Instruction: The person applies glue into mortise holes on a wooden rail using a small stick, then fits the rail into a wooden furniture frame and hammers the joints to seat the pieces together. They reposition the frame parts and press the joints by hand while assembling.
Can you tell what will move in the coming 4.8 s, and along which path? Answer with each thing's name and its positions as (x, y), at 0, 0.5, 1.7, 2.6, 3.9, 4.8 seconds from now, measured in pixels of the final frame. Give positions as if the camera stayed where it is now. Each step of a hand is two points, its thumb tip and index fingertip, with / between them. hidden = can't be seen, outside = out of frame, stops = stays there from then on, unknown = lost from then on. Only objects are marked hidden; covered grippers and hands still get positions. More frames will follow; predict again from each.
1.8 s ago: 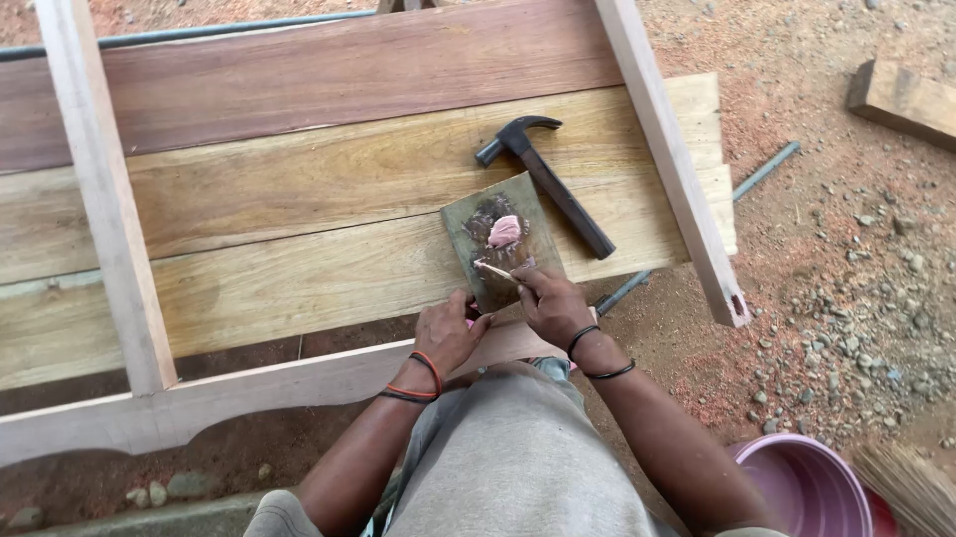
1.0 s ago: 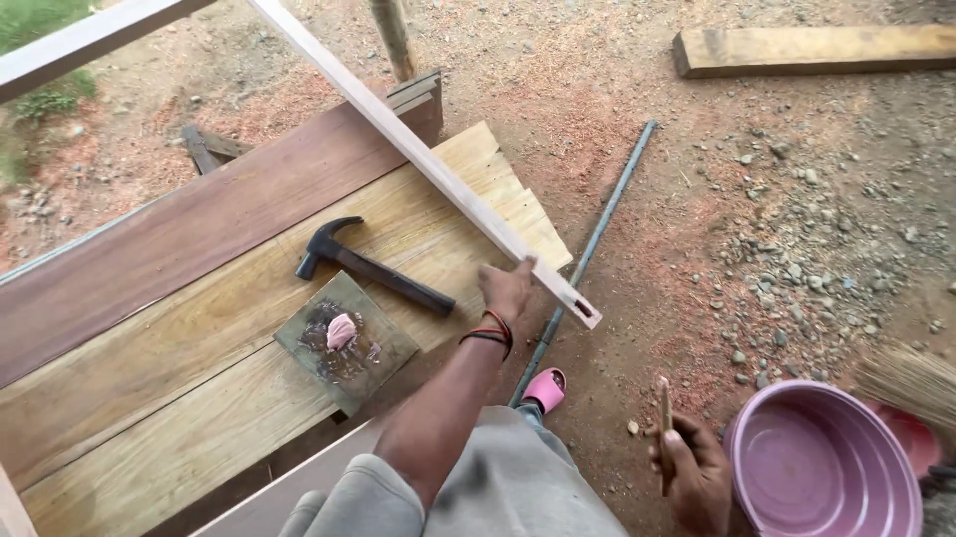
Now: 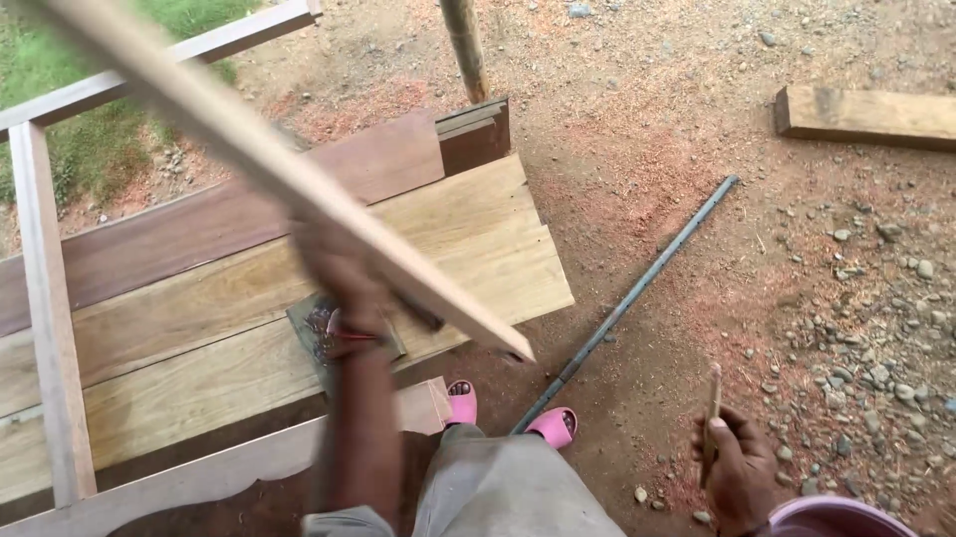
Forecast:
wooden rail with mortise holes: (284, 172) (182, 322) (195, 347) (203, 347) stops
small wooden glue stick: (711, 425) (540, 355) (486, 320) (471, 321) (472, 317) (484, 311)
left hand: (316, 212)/(308, 189) (181, 300)/(172, 304) (198, 325)/(187, 335) (199, 326)/(189, 338) (194, 319)/(178, 322) (195, 323)/(179, 328)
right hand: (717, 419)/(710, 405) (543, 364)/(542, 354) (484, 333)/(488, 314) (470, 335)/(474, 316) (471, 320)/(472, 314) (485, 321)/(489, 310)

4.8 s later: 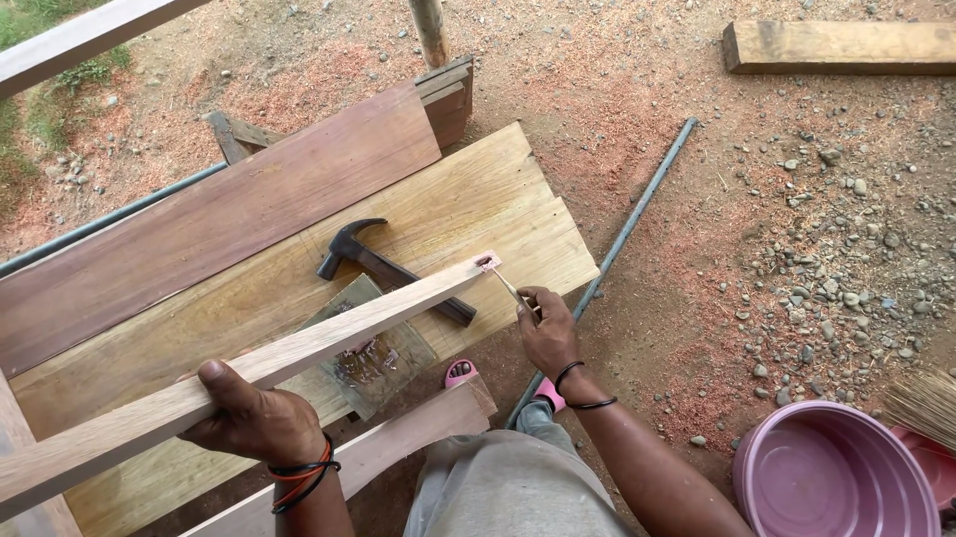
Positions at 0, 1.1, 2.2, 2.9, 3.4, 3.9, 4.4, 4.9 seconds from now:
wooden rail with mortise holes: (212, 391) (213, 389) (211, 398) (215, 399) (225, 403) (235, 411) (239, 409) (232, 401)
small wooden glue stick: (517, 295) (526, 286) (515, 297) (506, 306) (543, 278) stops
left hand: (206, 371)/(177, 378) (205, 373)/(175, 380) (212, 382)/(196, 381) (212, 379)/(186, 384) (226, 383)/(199, 384) (242, 387)/(206, 386) (248, 384)/(212, 383) (236, 379)/(204, 377)
right hand: (521, 306)/(521, 293) (528, 295)/(527, 283) (519, 305)/(518, 293) (514, 315)/(507, 303) (549, 278)/(542, 273) (538, 280)/(532, 275) (537, 282)/(531, 279) (548, 282)/(540, 284)

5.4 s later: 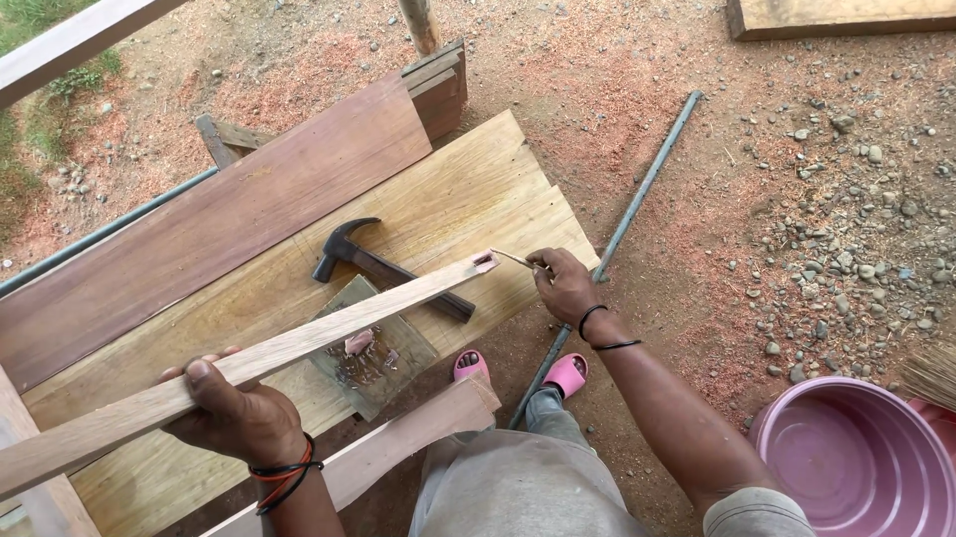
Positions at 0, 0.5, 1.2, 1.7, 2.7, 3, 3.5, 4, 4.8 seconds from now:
small wooden glue stick: (532, 267) (529, 271) (534, 261) (532, 257) (540, 251) (535, 247) (528, 263) (521, 277) (519, 289)
left hand: (194, 370)/(173, 374) (195, 365)/(174, 372) (195, 362)/(183, 371) (187, 358)/(193, 369) (188, 354)/(186, 365) (189, 355)/(194, 366) (191, 355)/(194, 364) (196, 351)/(201, 364) (192, 350)/(215, 364)
right hand: (536, 270)/(532, 259) (533, 280)/(528, 272) (539, 263)/(532, 257) (534, 258)/(528, 252) (544, 252)/(536, 250) (545, 250)/(525, 247) (535, 263)/(525, 262) (525, 281)/(523, 271) (525, 301)/(519, 285)

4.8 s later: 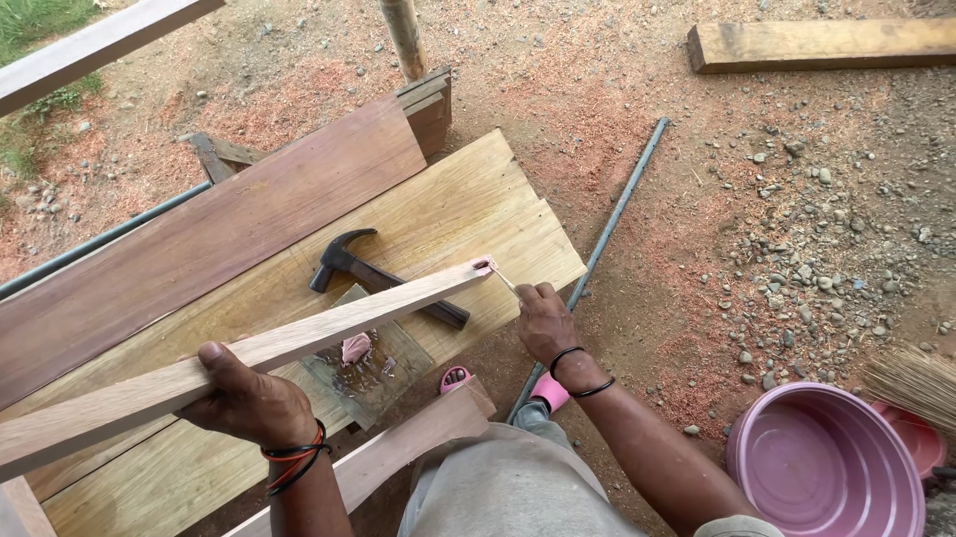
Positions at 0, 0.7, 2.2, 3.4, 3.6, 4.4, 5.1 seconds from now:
wooden rail with mortise holes: (212, 370) (214, 373) (233, 270) (533, 272) (538, 284) (438, 262) (454, 186)
small wooden glue stick: (517, 292) (518, 293) (630, 353) (689, 225) (674, 208) (781, 281) (738, 275)
left hand: (205, 349)/(224, 366) (207, 352)/(217, 360) (248, 248)/(239, 259) (469, 336)/(461, 313) (464, 375)/(483, 341) (444, 320)/(436, 290) (531, 232)/(539, 216)
right hand: (523, 304)/(517, 288) (523, 302)/(521, 291) (633, 339)/(639, 325) (749, 171)/(695, 167) (718, 148)/(665, 163) (797, 227)/(792, 254) (739, 260)/(721, 260)

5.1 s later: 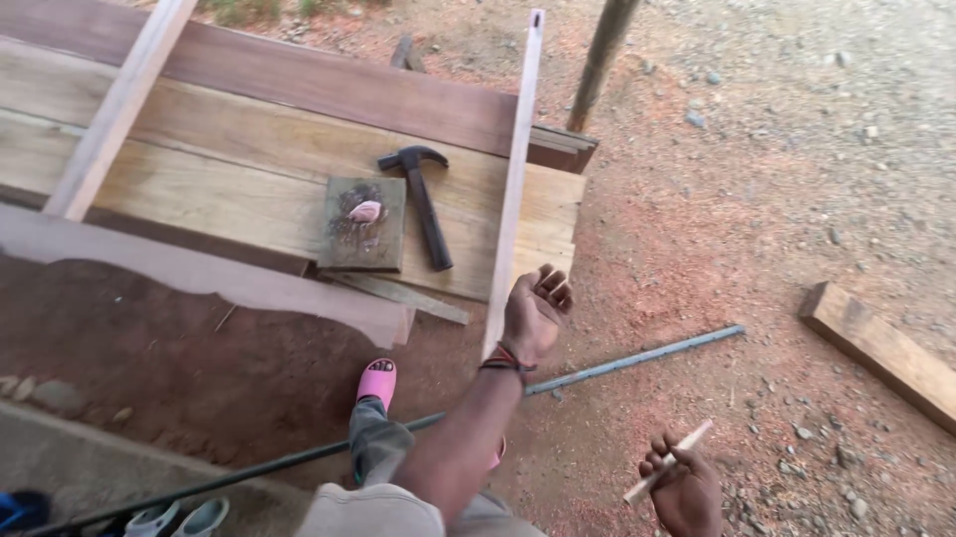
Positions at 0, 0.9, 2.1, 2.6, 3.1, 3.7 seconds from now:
small wooden glue stick: (668, 459) (435, 266) hidden hidden hidden outside
square board with pink glue: (363, 224) (375, 230) (62, 152) outside outside outside
left hand: (534, 273)/(549, 268) (350, 261)/(363, 252) (33, 186)/(72, 164) outside outside outside
right hand: (678, 448)/(665, 437) (427, 268)/(430, 271) outside unknown

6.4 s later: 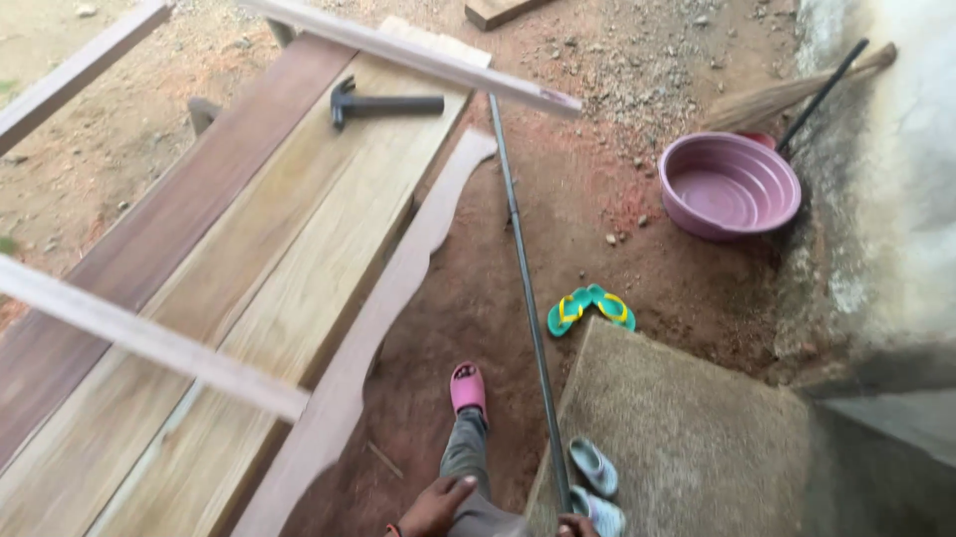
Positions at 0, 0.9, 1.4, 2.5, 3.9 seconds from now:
black claw hammer: (382, 104) (382, 104) (382, 104) (382, 104) (323, 167)
left hand: (468, 488)/(475, 473) (565, 246)/(556, 252) (579, 246)/(562, 262) unknown
right hand: (557, 515)/(559, 506) (679, 257)/(676, 256) (692, 88)/(690, 95) (513, 41)/(509, 49) (442, 53)/(438, 61)

